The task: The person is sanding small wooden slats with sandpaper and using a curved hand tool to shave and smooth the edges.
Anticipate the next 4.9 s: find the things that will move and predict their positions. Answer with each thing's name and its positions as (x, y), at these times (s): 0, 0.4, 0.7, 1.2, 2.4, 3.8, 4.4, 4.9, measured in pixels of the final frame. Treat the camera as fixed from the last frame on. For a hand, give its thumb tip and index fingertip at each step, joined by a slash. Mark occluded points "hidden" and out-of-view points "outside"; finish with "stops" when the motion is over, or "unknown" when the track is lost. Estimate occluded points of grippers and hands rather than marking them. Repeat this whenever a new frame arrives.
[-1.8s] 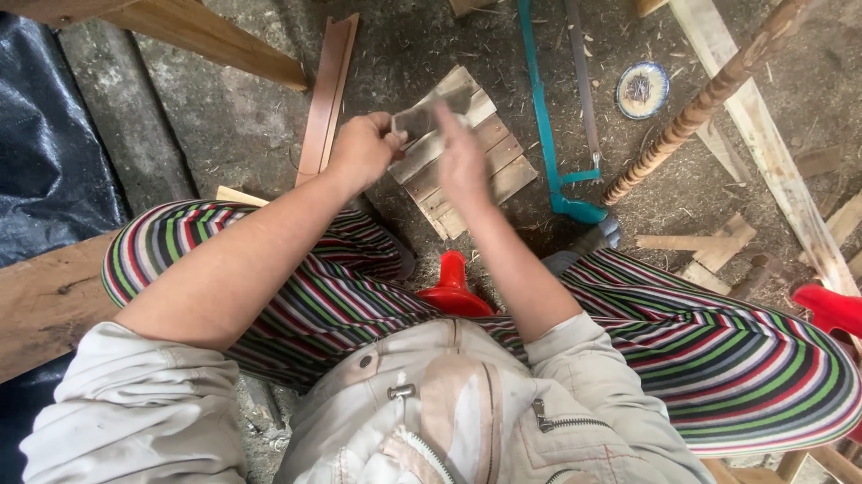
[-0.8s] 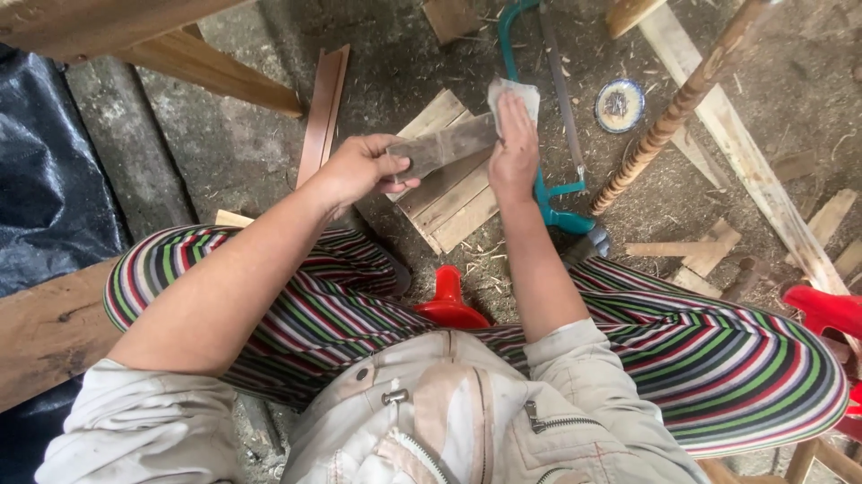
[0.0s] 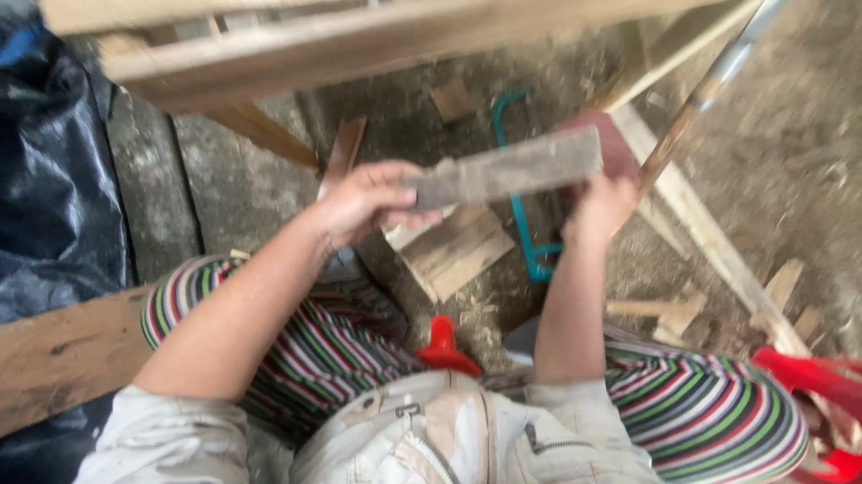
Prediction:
weathered gray wooden slat: (501, 171) (503, 207) (479, 170) (464, 174) (427, 187) (420, 201) (399, 183) (400, 195)
maroon sandpaper with pale backing: (606, 145) outside outside hidden hidden hidden hidden hidden
curved sickle with long wooden handle: (700, 97) (700, 97) (700, 97) (695, 113) (489, 236) (495, 216) (482, 232) (487, 214)
left hand: (414, 193)/(426, 176) (443, 273)/(495, 228) (454, 241)/(474, 215) (446, 232)/(462, 207) (423, 221)/(425, 217) (417, 229)/(418, 219) (402, 205)/(400, 200) (406, 215)/(402, 210)
right hand: (588, 167)/(600, 165) outside outside (719, 67)/(705, 66) (463, 227)/(454, 207) (460, 184)/(463, 187) (443, 221)/(440, 213) (446, 195)/(450, 196)

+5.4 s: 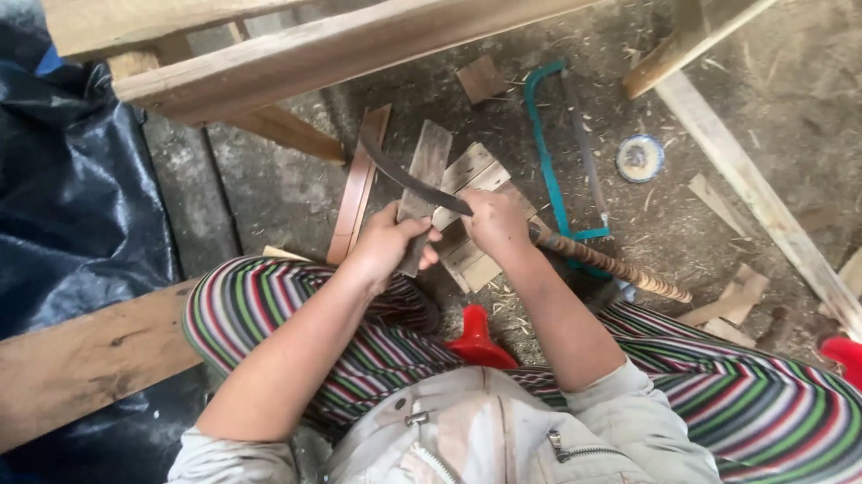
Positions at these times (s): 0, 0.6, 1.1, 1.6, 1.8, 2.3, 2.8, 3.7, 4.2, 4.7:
weathered gray wooden slat: (422, 192) (446, 198) (419, 189) (429, 200) (437, 198) (423, 198) (433, 215) (385, 188) (407, 197) (398, 199)
curved sickle with long wooden handle: (505, 222) (531, 175) (513, 222) (529, 216) (521, 223) (522, 222) (560, 196) (522, 214) (499, 227) (488, 213)
left hand: (425, 220)/(422, 212) (440, 235)/(437, 228) (423, 214)/(421, 209) (426, 229)/(426, 221) (435, 228)/(435, 218) (422, 223)/(423, 214) (430, 246)/(431, 231) (403, 206)/(392, 191) (413, 227)/(411, 207) (407, 221)/(402, 209)
right hand: (467, 210)/(461, 201) (494, 149)/(491, 143) (477, 207)/(471, 204) (491, 204)/(490, 193) (483, 212)/(484, 199) (483, 209)/(482, 196) (509, 154)/(511, 151) (473, 191)/(478, 203) (454, 210)/(463, 209) (449, 199)/(455, 196)

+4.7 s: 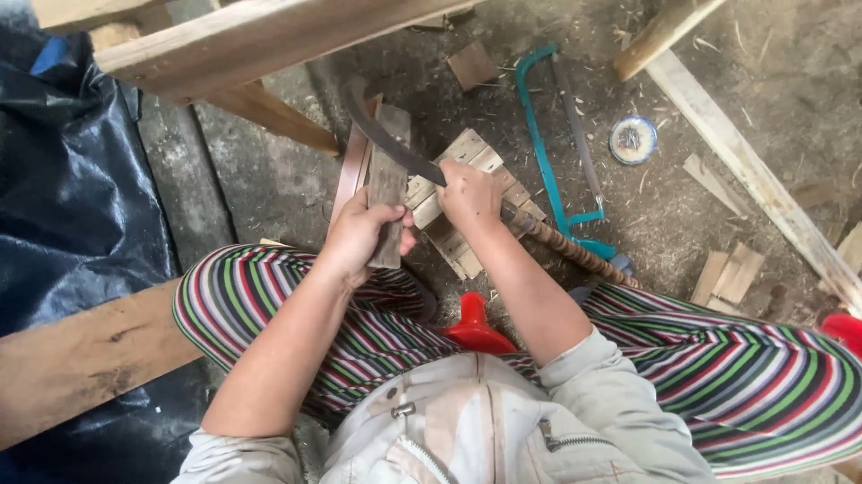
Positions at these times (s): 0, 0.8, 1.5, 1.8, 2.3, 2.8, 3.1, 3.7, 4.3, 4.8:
weathered gray wooden slat: (388, 184) (404, 201) (400, 211) (405, 204) (396, 204) (401, 217) (400, 211) (406, 214) (399, 199) (395, 191)
curved sickle with long wooden handle: (482, 198) (514, 187) (499, 196) (491, 206) (486, 216) (512, 199) (496, 220) (501, 220) (503, 216) (482, 223)
left hand: (398, 206)/(393, 195) (410, 231)/(410, 215) (405, 238)/(404, 220) (409, 233)/(409, 215) (399, 233)/(397, 214) (404, 241)/(404, 226) (404, 230)/(401, 220) (408, 238)/(407, 216) (406, 237)/(406, 217) (395, 230)/(402, 193)
right hand: (442, 184)/(448, 181) (474, 168)/(478, 148) (461, 183)/(462, 166) (452, 195)/(457, 187) (446, 205)/(450, 202) (486, 182)/(481, 176) (455, 209)/(459, 202) (461, 205)/(464, 198) (460, 203)/(463, 197) (444, 208)/(450, 208)

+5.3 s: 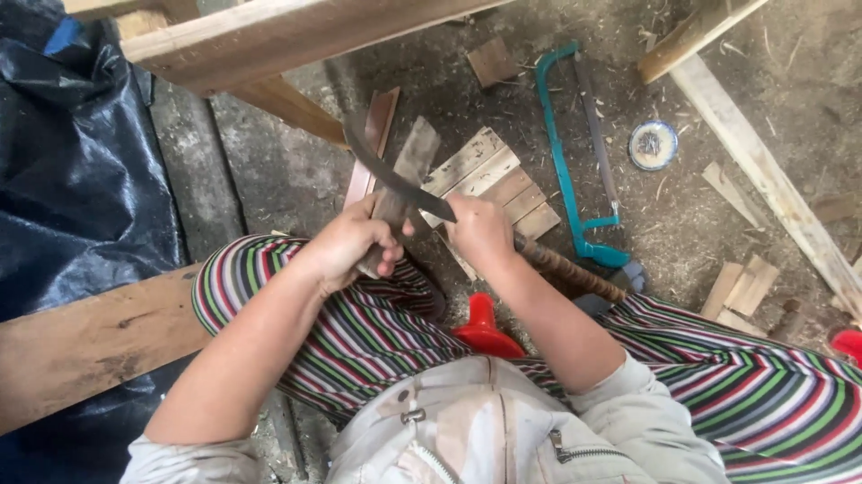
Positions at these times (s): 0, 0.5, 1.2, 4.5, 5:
weathered gray wooden slat: (397, 192) (413, 210) (472, 218) hidden hidden
curved sickle with long wooden handle: (488, 229) (535, 178) (590, 185) outside outside
left hand: (391, 242)/(404, 206) (400, 260)/(413, 217) (428, 257)/(454, 231) (835, 437)/(819, 431) (646, 346)/(700, 286)
right hand: (451, 214)/(456, 214) (491, 169)/(489, 160) (543, 171)/(543, 180) unknown

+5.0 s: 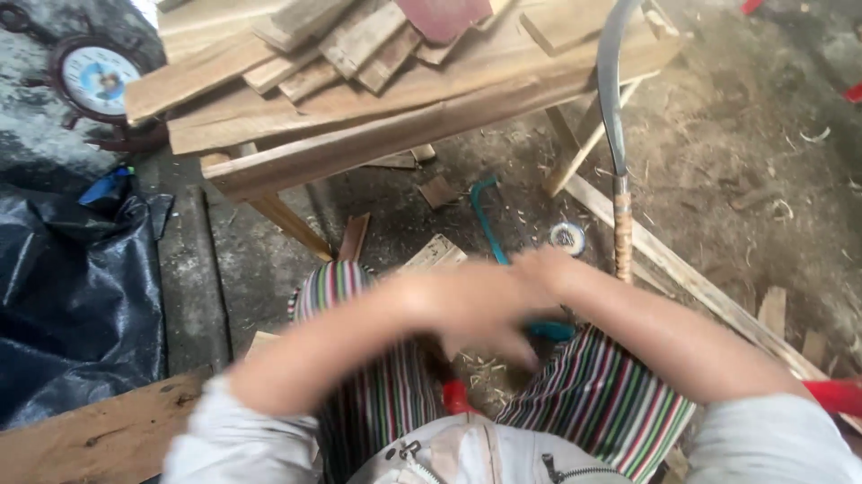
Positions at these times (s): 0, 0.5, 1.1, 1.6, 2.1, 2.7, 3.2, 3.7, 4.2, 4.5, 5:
maroon sandpaper with pale backing: (444, 15) (444, 15) outside outside outside outside hidden hidden hidden hidden hidden
curved sickle with long wooden handle: (621, 181) (621, 181) (621, 181) (621, 181) (621, 181) (621, 181) (556, 181) (415, 284) (410, 282) (407, 267) (406, 268)
light tan wooden slat: (496, 11) (496, 11) (496, 11) (496, 11) outside outside (417, 260) (382, 260) (362, 268) (366, 269) (360, 267)
left hand: (528, 357)/(563, 312) (393, 61)/(377, 5) (401, 28)/(395, 18) (441, 12)/outside (466, 15)/(461, 5) (465, 46)/(465, 46) (413, 293)/(431, 269) (376, 274)/(402, 285) (367, 286)/(376, 286) (369, 285)/(381, 277) (366, 283)/(373, 277)
right hand: (517, 295)/(508, 269) (513, 301)/(497, 270) (519, 303)/(505, 272) (519, 314)/(504, 280) (535, 328)/(525, 293) (557, 242)/(557, 205) (570, 152)/(587, 121) (441, 315)/(433, 296) (423, 310)/(413, 291) (425, 293)/(419, 278) (415, 287)/(414, 282)

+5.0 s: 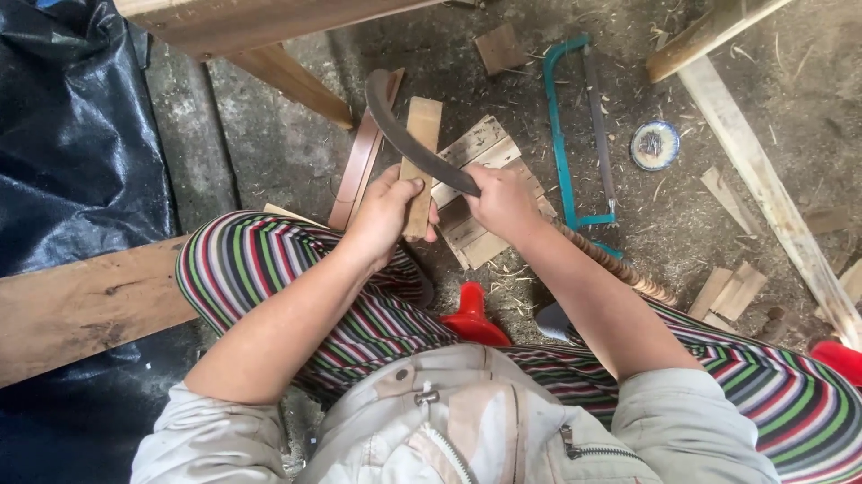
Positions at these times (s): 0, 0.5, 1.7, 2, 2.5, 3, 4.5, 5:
curved sickle with long wooden handle: (509, 202) (552, 161) (498, 226) (511, 192) (500, 216) (508, 213) (519, 198) (491, 220)
light tan wooden slat: (419, 167) (450, 200) (423, 170) (433, 178) (425, 170) (431, 180) (413, 153) (407, 169)
left hand: (415, 181)/(422, 171) (441, 209)/(448, 200) (422, 214)/(424, 198) (431, 220)/(430, 188) (425, 210)/(428, 210) (427, 218)/(427, 192) (416, 188)/(414, 173) (415, 200)/(412, 172)
right hand: (468, 189)/(467, 183) (521, 161)/(519, 138) (461, 216)/(456, 195) (479, 188)/(479, 176) (464, 203)/(459, 192) (473, 196)/(471, 176) (487, 176)/(487, 172) (457, 206)/(458, 195)

